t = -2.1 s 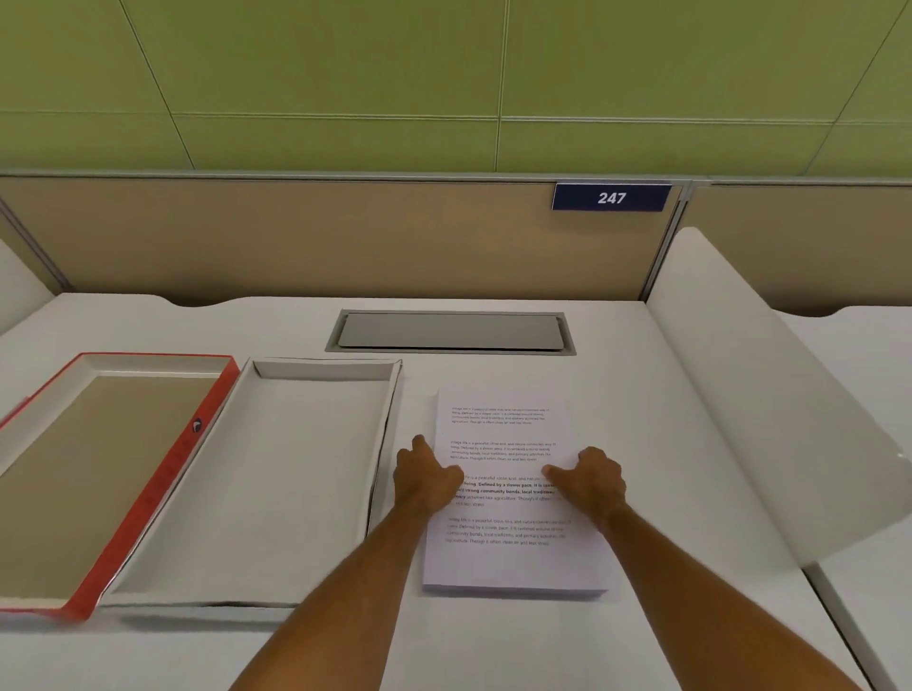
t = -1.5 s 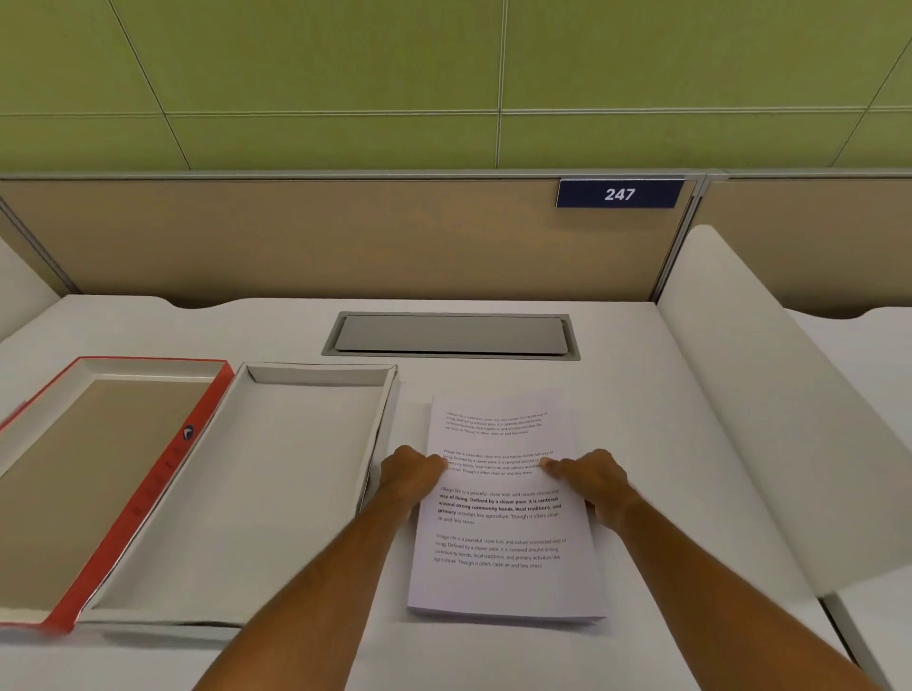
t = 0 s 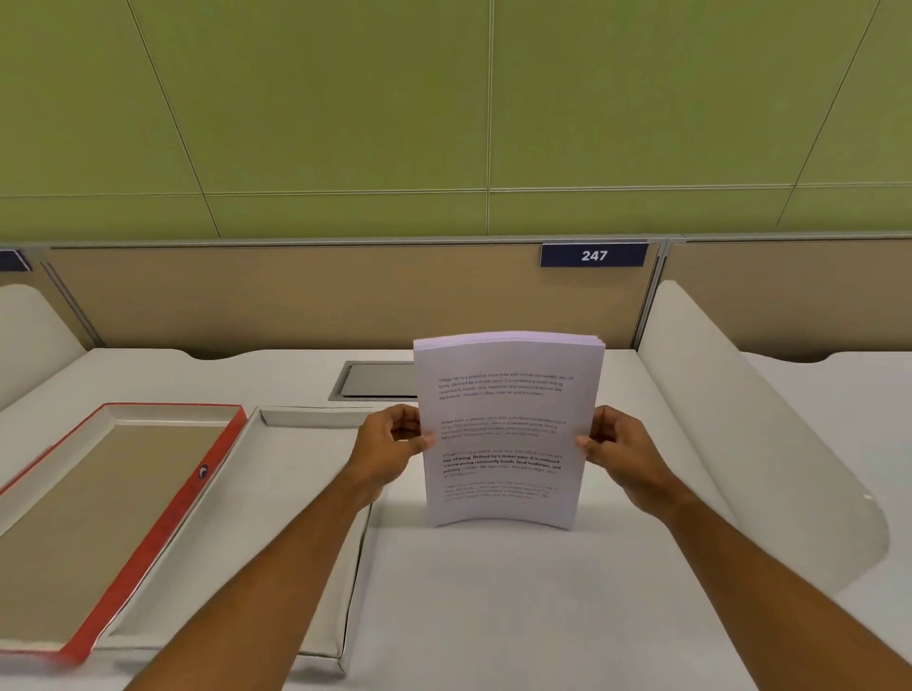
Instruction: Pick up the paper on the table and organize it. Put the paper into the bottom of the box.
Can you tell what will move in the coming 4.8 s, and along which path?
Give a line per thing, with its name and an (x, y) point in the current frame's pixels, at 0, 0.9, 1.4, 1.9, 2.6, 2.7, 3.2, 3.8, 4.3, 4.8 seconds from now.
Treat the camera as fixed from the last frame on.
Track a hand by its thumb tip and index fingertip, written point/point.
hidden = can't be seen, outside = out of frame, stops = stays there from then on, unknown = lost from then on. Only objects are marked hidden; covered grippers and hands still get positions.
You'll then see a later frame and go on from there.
stack of printed white paper: (506, 435) (508, 441) (505, 438) (507, 438) (508, 439) (507, 440) (441, 430) (303, 480) (288, 507) (289, 514)
left hand: (435, 435)/(427, 423) (432, 336)/(432, 360) (413, 318)/(458, 362) (430, 414)/(428, 395) (435, 433)/(427, 423) (432, 431)/(424, 422) (347, 410)/(349, 401) (241, 452)/(237, 451) (238, 473)/(225, 476) (250, 442)/(252, 467)
right hand: (578, 437)/(574, 429) (579, 333)/(566, 358) (585, 322)/(562, 369) (579, 424)/(575, 406) (575, 449)/(572, 437) (573, 444)/(571, 433) (516, 405)/(506, 400) (367, 453)/(367, 456) (336, 476)/(343, 478) (338, 487)/(347, 484)

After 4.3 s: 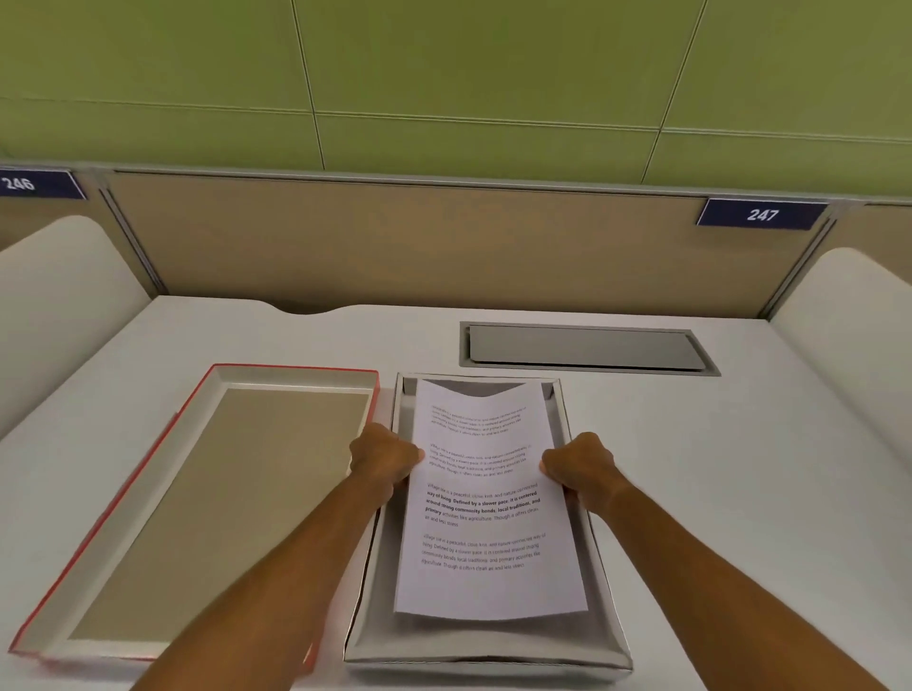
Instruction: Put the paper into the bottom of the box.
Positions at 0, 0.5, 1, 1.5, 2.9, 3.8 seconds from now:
stack of printed white paper: (484, 492) (483, 499) (482, 525) (479, 504) stops
left hand: (421, 453)/(407, 456) (437, 419)/(421, 444) (415, 412)/(420, 455) (399, 413)/(415, 497) (450, 515)/(406, 440) (360, 547)/(339, 484)
right hand: (543, 460)/(550, 462) (544, 472)/(550, 468) (529, 473)/(531, 492) (553, 451)/(532, 473) (463, 515)/(507, 439) (401, 564)/(457, 459)

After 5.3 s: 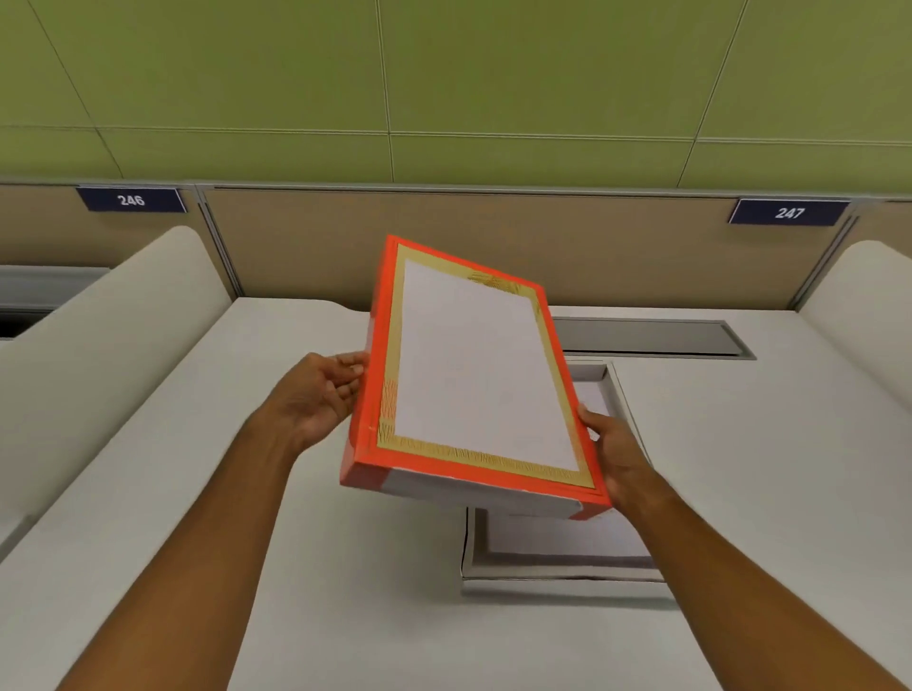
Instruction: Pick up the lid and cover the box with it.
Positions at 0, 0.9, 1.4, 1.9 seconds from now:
red box lid with white and gold top: (477, 373) (568, 446) (560, 455) (557, 462)
left hand: (356, 374)/(381, 361) (484, 444)/(475, 453) (477, 451)/(465, 461) (471, 449)/(462, 450)
right hand: (575, 410)/(551, 422) (676, 471)/(662, 486) (658, 461)/(662, 477) (653, 458)/(655, 463)

